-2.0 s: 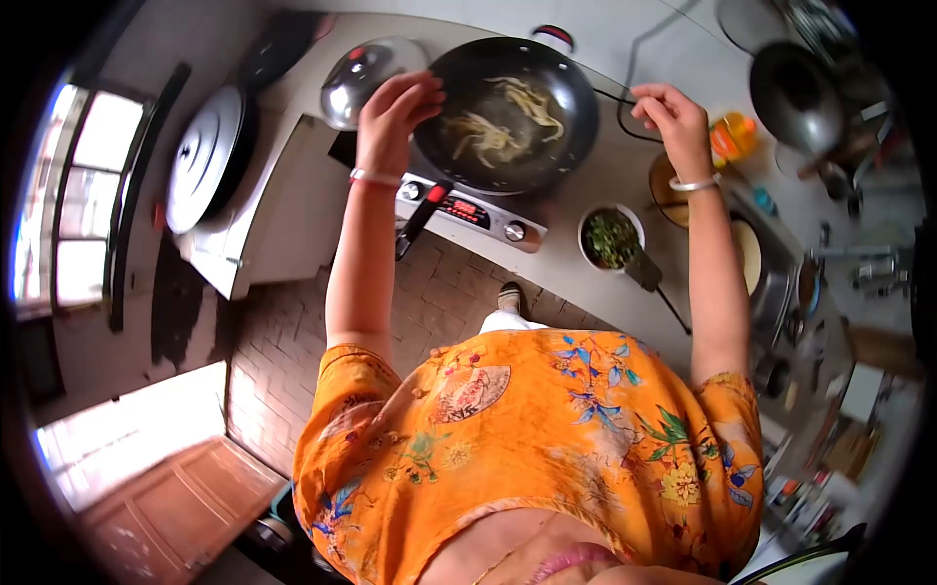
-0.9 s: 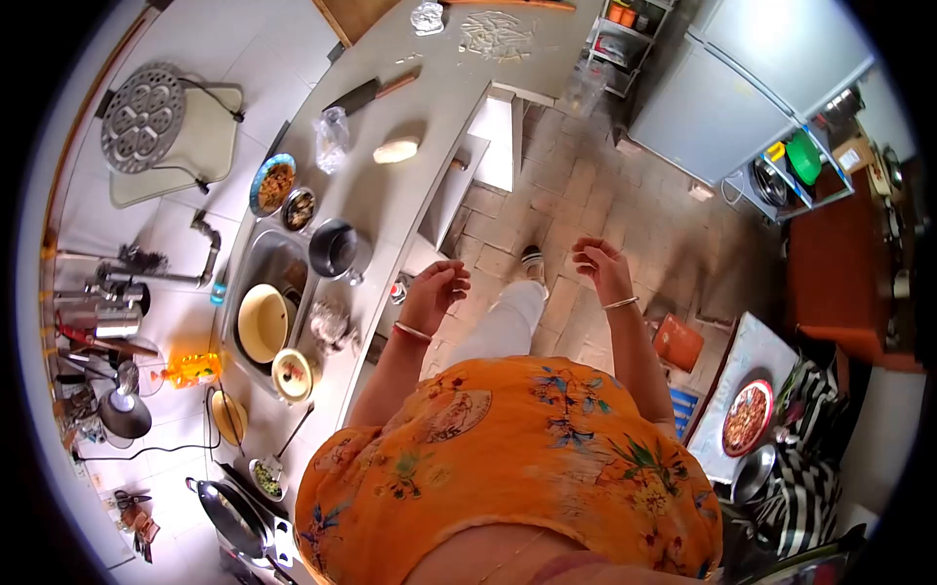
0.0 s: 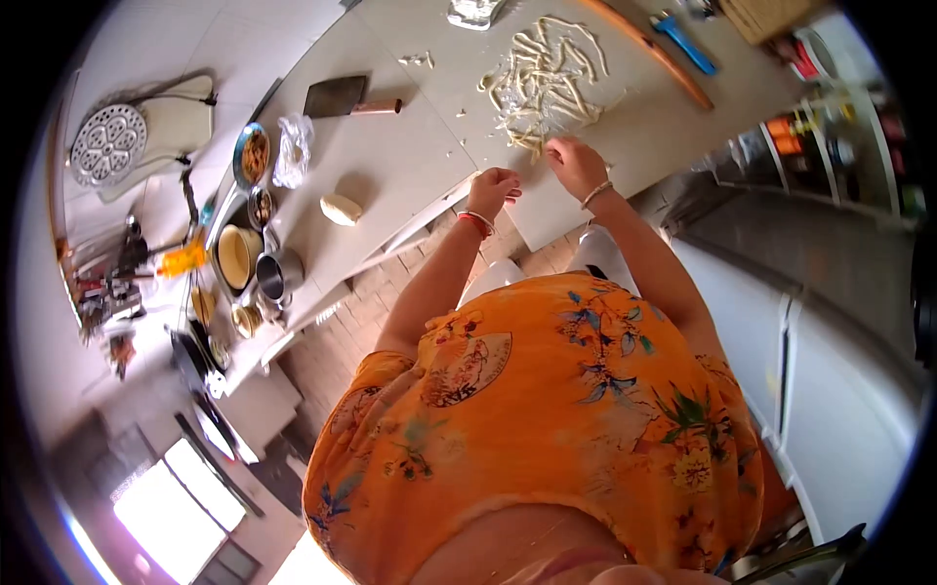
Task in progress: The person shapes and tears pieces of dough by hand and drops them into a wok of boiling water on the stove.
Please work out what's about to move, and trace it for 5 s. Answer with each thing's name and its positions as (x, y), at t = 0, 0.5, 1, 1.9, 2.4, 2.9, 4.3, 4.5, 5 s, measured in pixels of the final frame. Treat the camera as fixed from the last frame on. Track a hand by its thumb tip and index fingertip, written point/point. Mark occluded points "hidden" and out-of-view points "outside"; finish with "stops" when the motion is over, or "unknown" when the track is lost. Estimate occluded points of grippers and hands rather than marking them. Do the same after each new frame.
bunch of dough strips: hidden (519, 119) (502, 83) (500, 26) (500, 40) (459, 76) (349, 141) (354, 103) (142, 180)
left hand: (512, 181)/(516, 178) (500, 154)/(501, 148) (508, 96)/(506, 85) (480, 22)/(484, 18) (474, 40)/(479, 33) (405, 82)/(410, 70) (245, 233)/(239, 210) (168, 215)/(167, 191) (100, 234)/(102, 221)
right hand: (550, 156)/(550, 153) (533, 118)/(532, 117) (503, 69)/(503, 68) (594, 32)/(595, 38) (556, 16)/(558, 15) outside (368, 101)/(364, 116) (307, 77)/(305, 95) (141, 152)/(148, 153)

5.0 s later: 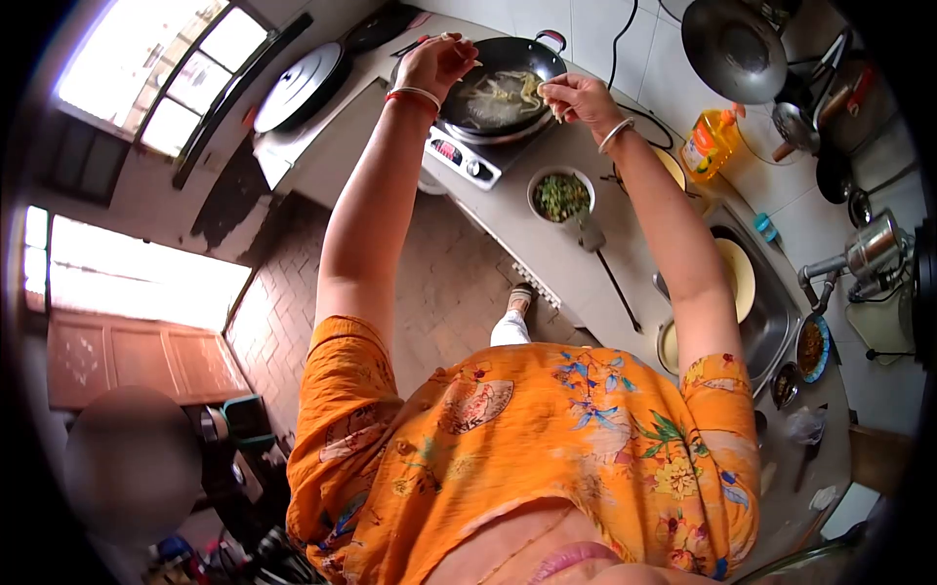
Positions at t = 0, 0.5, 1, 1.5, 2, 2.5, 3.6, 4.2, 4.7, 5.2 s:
bunch of dough strips: (512, 79) (492, 40) (480, 35) (478, 42) (497, 66) (493, 60) hidden hidden hidden hidden
left hand: (443, 31)/(454, 27) (465, 8)/(478, 7) (466, 3)/(478, 3) (439, 11)/(446, 8) (475, 54)/(486, 52) (482, 43)/(483, 37) (685, 509)/(688, 510) (737, 560)/(736, 560) (752, 573)/(750, 572) (761, 576)/(761, 573)
right hand: (543, 77)/(541, 82) (520, 71)/(523, 71) (487, 41)/(484, 36) (490, 33)/(489, 40) (502, 53)/(507, 58) (501, 45)/(511, 50) (661, 583)/(661, 574) outside (758, 575)/(756, 575) (775, 560)/(774, 560)

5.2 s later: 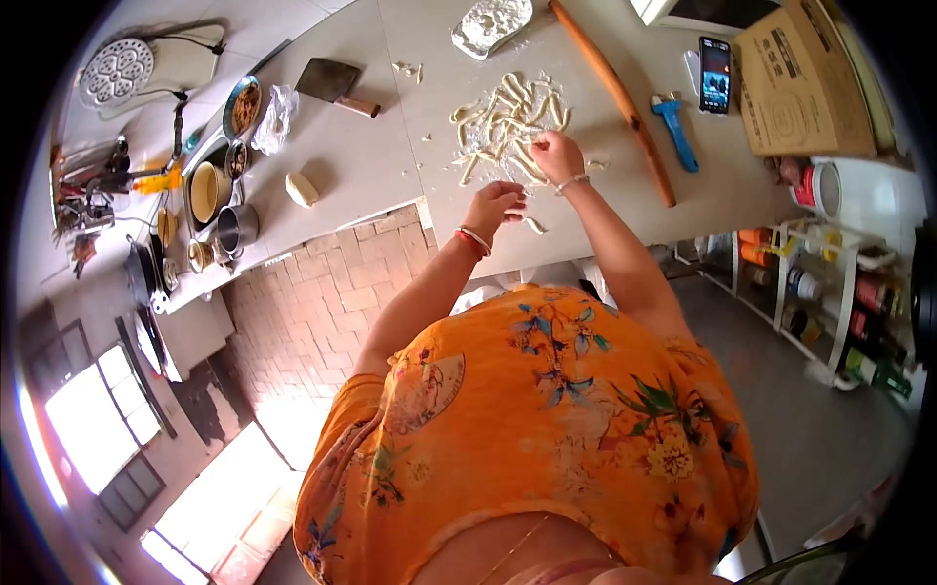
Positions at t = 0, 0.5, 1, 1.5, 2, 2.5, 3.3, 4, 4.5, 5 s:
bunch of dough strips: (533, 143) (517, 158) (485, 187) (455, 166) (472, 157) (488, 117) (485, 161) (500, 194) (463, 163) (496, 146)
left hand: (514, 193)/(520, 187) (527, 182)/(531, 179) (455, 180)/(465, 177) (452, 173)/(446, 166) (465, 162)/(461, 159) (491, 130)/(497, 124) (486, 167)/(492, 163) (488, 187)/(485, 189) (447, 160)/(452, 155) (489, 149)/(499, 152)
right hand: (534, 144)/(539, 146) (522, 156)/(516, 146) (502, 179)/(498, 178) (493, 116)/(495, 112) (533, 100)/(526, 101) (498, 105)/(487, 104) (563, 146)/(556, 138) (528, 193)/(530, 193) (554, 101)/(561, 103) (506, 144)/(511, 143)

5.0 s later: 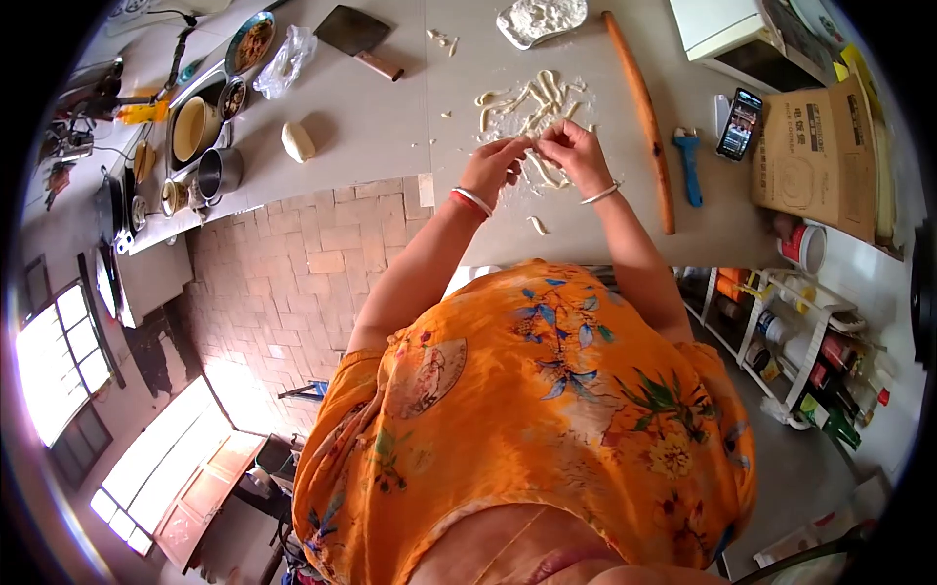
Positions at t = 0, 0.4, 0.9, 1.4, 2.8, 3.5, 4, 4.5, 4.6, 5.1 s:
bunch of dough strips: (530, 143) (515, 160) (489, 162) (489, 152) (523, 119) (527, 116) (456, 171) (228, 313) (205, 329) (158, 350)
left hand: (523, 145)/(530, 150) (502, 141)/(506, 143) (457, 131)/(462, 131) (478, 152)/(486, 146) (508, 113)/(521, 119) (520, 109)/(535, 124) (431, 167)/(452, 176) (213, 317)/(221, 309) (195, 336)/(200, 326) (149, 350)/(151, 343)
right hand: (541, 144)/(545, 144) (524, 172)/(531, 169) (520, 185)/(524, 184) (501, 160)/(497, 152) (537, 109)/(531, 111) (575, 143)/(572, 135) (469, 141)/(464, 140) (235, 276)/(233, 276) (219, 298)/(215, 299) (162, 348)/(165, 346)

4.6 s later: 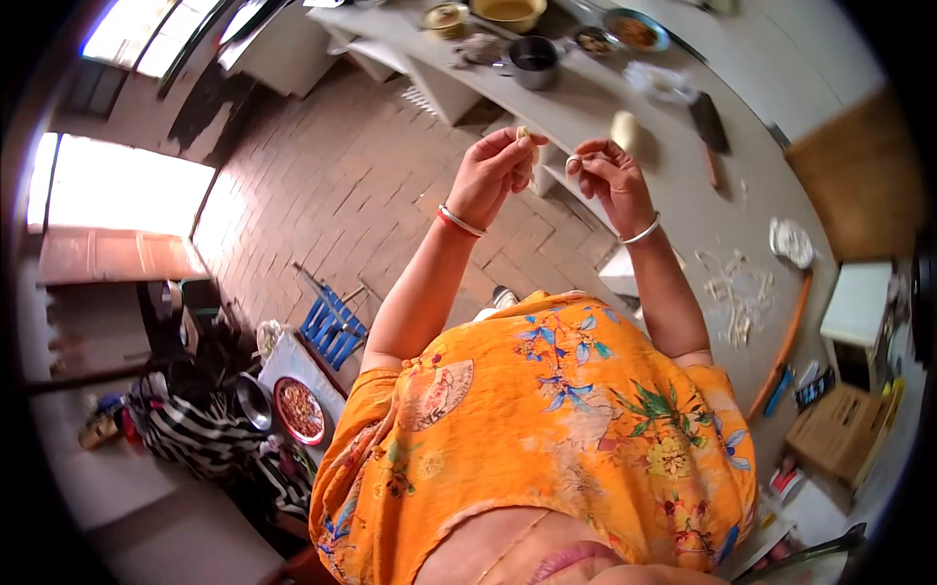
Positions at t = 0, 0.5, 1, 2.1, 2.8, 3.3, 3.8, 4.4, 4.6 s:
bunch of dough strips: (529, 149) (323, 81) outside outside hidden hidden hidden hidden hidden
left hand: (528, 138)/(544, 143) (320, 67)/(329, 67) outside outside outside (361, 16)/(374, 16) (509, 122)/(512, 132) (681, 235)/(690, 234) (693, 237)/(702, 233)
right hand: (591, 159)/(584, 152) (333, 86)/(333, 89) (307, 4)/(304, 6) outside outside (410, 118)/(408, 116) (506, 196)/(503, 189) (678, 316)/(673, 313) (701, 329)/(702, 333)

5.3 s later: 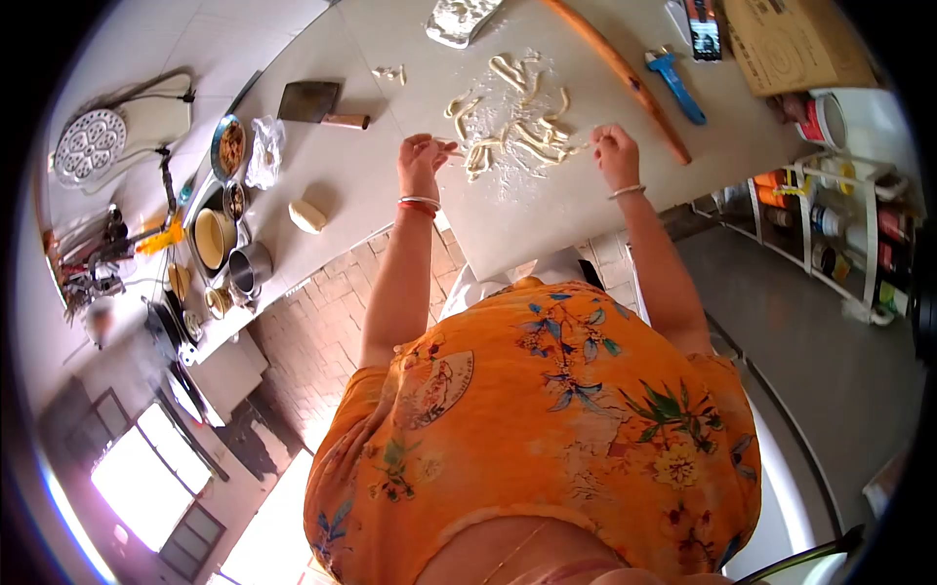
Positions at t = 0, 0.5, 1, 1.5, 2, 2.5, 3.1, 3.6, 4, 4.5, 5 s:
bunch of dough strips: (457, 152) (459, 101) (453, 97) (502, 70) (482, 59) (459, 133) (540, 107) (454, 147) (277, 295) (214, 377) (170, 374)
left hand: (435, 142)/(432, 136) (452, 104)/(447, 101) (442, 82)/(441, 78) (492, 62)/(480, 60) (470, 61)/(475, 60) (457, 150)/(458, 144) (530, 125)/(526, 107) (465, 165)/(467, 164) (275, 307)/(281, 307) (223, 388)/(226, 386) (179, 384)/(181, 382)
right hand: (596, 137)/(594, 138) (560, 106)/(570, 107) (556, 96)/(559, 99) (532, 78)/(543, 74) (582, 98)/(589, 99) (559, 133)/(563, 129) (563, 117)/(564, 119) (457, 141)/(457, 140) (275, 279)/(277, 278) (203, 365)/(204, 364) (163, 366)/(164, 368)

